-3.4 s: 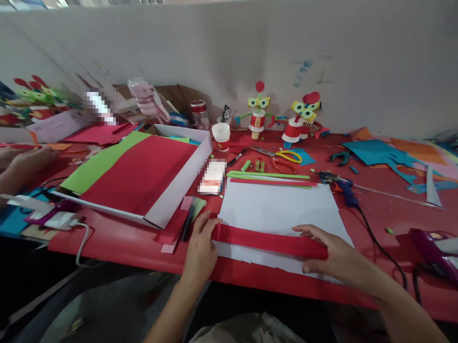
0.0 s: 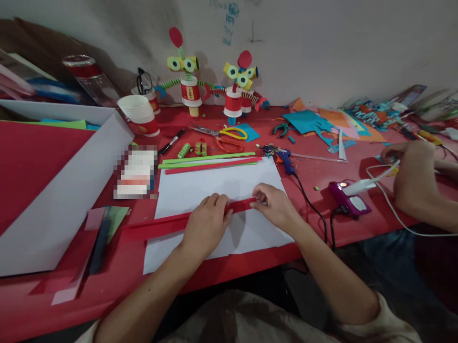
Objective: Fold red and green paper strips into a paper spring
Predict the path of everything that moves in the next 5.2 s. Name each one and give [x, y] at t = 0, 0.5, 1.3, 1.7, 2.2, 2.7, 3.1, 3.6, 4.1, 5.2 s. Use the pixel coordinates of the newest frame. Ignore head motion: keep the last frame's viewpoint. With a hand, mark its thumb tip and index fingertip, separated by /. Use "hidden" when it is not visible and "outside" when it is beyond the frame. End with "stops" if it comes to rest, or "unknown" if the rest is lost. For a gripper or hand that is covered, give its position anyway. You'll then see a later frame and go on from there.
red paper strip: [197, 217] [190, 220] [192, 216] [202, 215] [203, 213] [203, 214] [205, 213] stops
left hand: [227, 210]/[228, 209] [226, 209]/[227, 208] [205, 215]/[201, 220] [191, 219]/[180, 228] [153, 229]/[152, 236] [151, 226]/[150, 233] [150, 224]/[152, 226] [176, 225]/[178, 225] [178, 222]/[184, 223] [134, 232]/[145, 221]
right hand: [252, 203]/[252, 199] [234, 233]/[230, 207] [229, 239]/[220, 213] stops

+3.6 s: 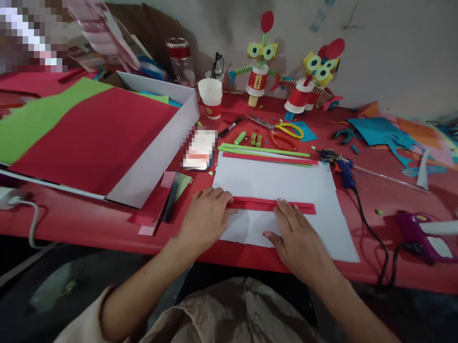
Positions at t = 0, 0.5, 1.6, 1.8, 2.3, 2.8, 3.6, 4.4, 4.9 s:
red paper strip: [258, 204] [260, 205] [258, 204] [259, 204] [255, 203] [256, 204] [258, 207] [237, 183] [237, 181]
left hand: [229, 205]/[229, 205] [230, 202]/[233, 206] [196, 200]/[204, 193] [222, 218]/[231, 199] [243, 229]/[238, 200] [240, 231]/[244, 205] [289, 224]/[294, 208] [273, 182]/[277, 173] [276, 176]/[278, 176]
right hand: [266, 233]/[271, 208] [250, 203]/[250, 206] [248, 204]/[246, 203] [249, 203]/[244, 198] [261, 231]/[257, 206] [295, 227]/[293, 202] [312, 212]/[310, 206] [291, 176]/[289, 174] [289, 172]/[287, 172]

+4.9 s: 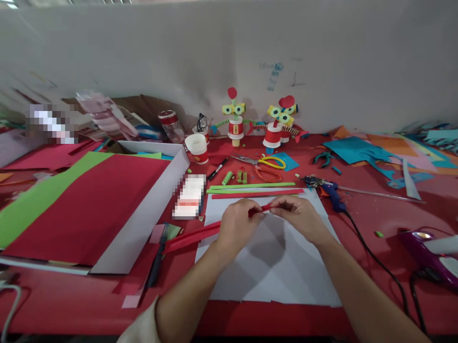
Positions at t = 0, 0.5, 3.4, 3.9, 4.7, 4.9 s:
red paper strip: [223, 226] [224, 225] [231, 240] stops
blue hot glue gun: [328, 190] [328, 190] [329, 193] [317, 204] [300, 222] [301, 220]
left hand: [260, 213]/[263, 213] [258, 212]/[263, 211] [256, 223]/[261, 217] stops
right hand: [271, 209]/[270, 208] [269, 207]/[267, 204] [324, 196]/[327, 197] [311, 219]/[313, 216] [297, 232]/[297, 222] [301, 229]/[299, 221]

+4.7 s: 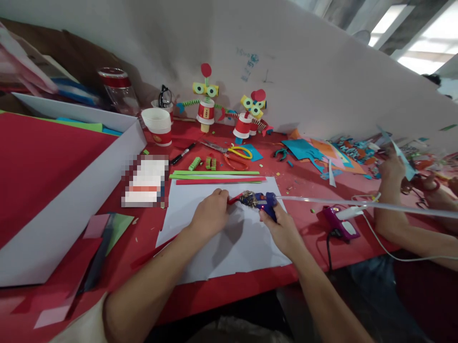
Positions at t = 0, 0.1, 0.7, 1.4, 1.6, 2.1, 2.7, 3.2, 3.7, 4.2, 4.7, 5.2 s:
red paper strip: [198, 225] [197, 224] [199, 222] [199, 203] [206, 203] [184, 188] [186, 174] [195, 175] [215, 146] [252, 173] [240, 172] [230, 169]
blue hot glue gun: [265, 202] [265, 200] [284, 182] [291, 182] stops
left hand: [221, 206]/[228, 203] [221, 207]/[227, 203] [225, 205]/[227, 206] [217, 186]/[222, 191] [221, 188]/[225, 194] [208, 185]/[214, 184] [202, 178]/[213, 184] [220, 189]/[224, 195] [228, 180]/[230, 179] [207, 183]/[218, 182] [205, 177]/[214, 179] [201, 178]/[213, 180]
right hand: [261, 211]/[260, 204] [264, 209]/[262, 203] [279, 188]/[277, 194] [225, 184]/[226, 187] [230, 184]/[231, 186] [253, 171]/[254, 168] [237, 185]/[233, 189] [227, 194]/[223, 200] [224, 198]/[221, 186] [233, 187]/[232, 179] [250, 175]/[252, 179] [237, 185]/[236, 180]

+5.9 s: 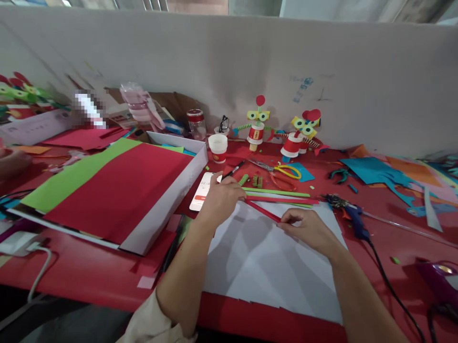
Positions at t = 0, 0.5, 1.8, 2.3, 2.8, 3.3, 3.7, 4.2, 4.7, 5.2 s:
red paper strip: [252, 204] [261, 198] [259, 198] [259, 201] [268, 203] [265, 208] [254, 201] [270, 213] [258, 215] [246, 215]
left hand: [237, 193]/[243, 203] [234, 187]/[239, 193] [259, 200]/[262, 202] [259, 200]/[261, 203] [268, 202]/[270, 204] [269, 208]/[270, 212] [258, 199]/[262, 201] [278, 211]/[280, 201] [269, 210]/[274, 207] [269, 213]/[281, 206]
right hand: [280, 223]/[283, 229] [292, 209]/[297, 211] [298, 204]/[302, 204] [306, 201]/[314, 198] [284, 210]/[288, 207] [296, 204]/[296, 206] [322, 195]/[319, 194] [287, 207]/[279, 208] [298, 204]/[298, 206] [307, 200]/[300, 201]

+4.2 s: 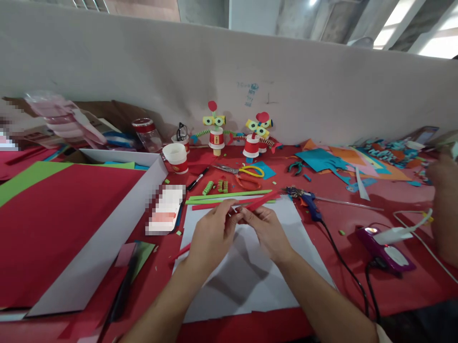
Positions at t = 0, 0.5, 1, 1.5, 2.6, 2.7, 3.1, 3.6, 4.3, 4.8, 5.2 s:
red paper strip: [229, 217] [220, 221] [208, 225] [217, 224] [250, 210] [248, 211] [229, 221] [229, 221] [236, 232] stops
left hand: [238, 213]/[240, 203] [231, 214]/[237, 210] [232, 217]/[243, 207] [237, 217]/[237, 222] [217, 230]/[214, 236] [220, 234]/[219, 238] [237, 222]/[235, 228] [233, 222]/[231, 228] [231, 238]/[228, 243] [236, 234]/[232, 227] [225, 218]/[225, 208]
right hand: [243, 209]/[238, 211] [256, 202]/[256, 204] [264, 197]/[258, 198] [257, 198]/[259, 192] [281, 185]/[289, 190] [280, 186]/[287, 190] [255, 197]/[259, 199] [246, 206]/[248, 210] [261, 219]/[262, 216] [264, 216]/[266, 215] [264, 216]/[265, 214]

